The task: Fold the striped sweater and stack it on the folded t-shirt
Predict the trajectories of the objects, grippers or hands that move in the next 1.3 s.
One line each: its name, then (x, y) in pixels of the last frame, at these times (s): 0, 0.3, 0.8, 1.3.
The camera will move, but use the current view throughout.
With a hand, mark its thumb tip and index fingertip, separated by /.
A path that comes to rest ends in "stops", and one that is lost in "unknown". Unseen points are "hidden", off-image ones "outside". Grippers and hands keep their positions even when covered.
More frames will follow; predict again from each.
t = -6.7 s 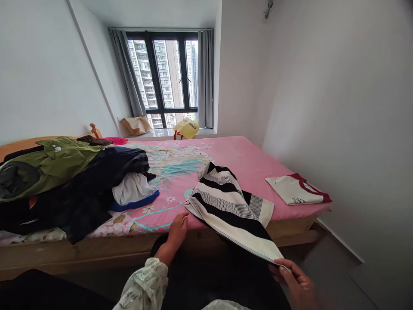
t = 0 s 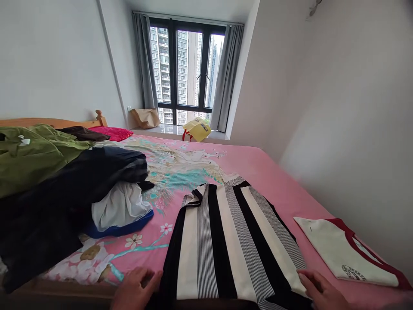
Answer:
black and cream striped sweater: (229, 245) (218, 232) (215, 223) (220, 220)
left hand: (158, 268)/(152, 275) (145, 236)/(141, 230) stops
right hand: (287, 260)/(287, 262) (204, 202)/(205, 200) (190, 183)/(192, 182) (185, 192)/(188, 187)

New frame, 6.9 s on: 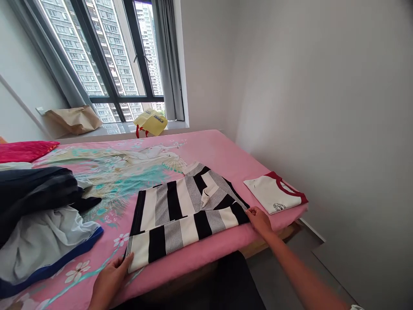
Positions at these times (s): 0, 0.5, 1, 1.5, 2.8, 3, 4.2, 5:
left hand: (134, 254)/(128, 262) (159, 246)/(160, 233) (184, 220)/(181, 211) (191, 199)/(190, 191) (210, 213)/(208, 201) (210, 213)/(208, 201) (208, 213)/(206, 201) (167, 192)/(171, 186)
right hand: (247, 211)/(248, 212) (210, 226)/(211, 214) (212, 225)/(214, 208) unknown

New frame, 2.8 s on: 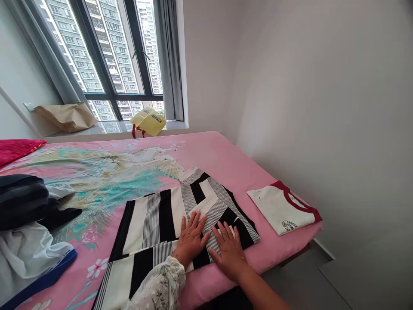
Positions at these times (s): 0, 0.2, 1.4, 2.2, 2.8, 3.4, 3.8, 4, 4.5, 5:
black and cream striped sweater: (177, 228) (176, 229) (180, 231) (185, 229) (181, 236) (178, 230) (178, 231) (178, 232) (178, 246) (175, 247)
left hand: (208, 233)/(206, 217) (208, 233)/(206, 217) (206, 234)/(204, 217) (158, 204)/(163, 197) (133, 204)/(135, 205) (134, 205)/(133, 203) (134, 208)/(135, 205) (134, 207)/(134, 206) (114, 252)/(119, 249) (117, 261)/(125, 249)
right hand: (210, 250)/(213, 228) (211, 250)/(213, 227) (204, 216)/(204, 206) (200, 223)/(204, 207) unknown

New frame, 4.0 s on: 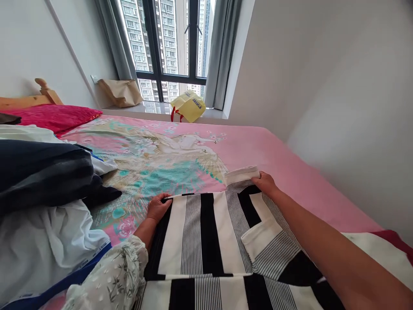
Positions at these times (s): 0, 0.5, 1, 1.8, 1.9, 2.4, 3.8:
black and cream striped sweater: (223, 254) (237, 296) (231, 294) (235, 291) (239, 290) (237, 286) (243, 286)
left hand: (171, 200)/(171, 198) (151, 267)/(157, 261) (154, 280)/(163, 263) (165, 288)/(173, 265) (167, 290)/(174, 264) (166, 288)/(172, 261) (155, 272)/(144, 283)
right hand: (254, 179)/(253, 180) (325, 270)/(314, 259) (332, 301)/(314, 284) outside/(318, 285) outside/(306, 286) (281, 305)/(278, 298) outside/(256, 274)

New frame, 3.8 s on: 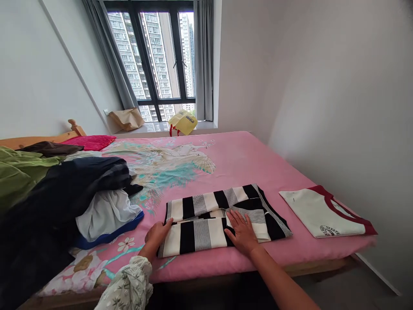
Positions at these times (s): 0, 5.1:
black and cream striped sweater: (221, 220) (252, 210)
left hand: (171, 218)/(166, 228) (266, 187)/(258, 184)

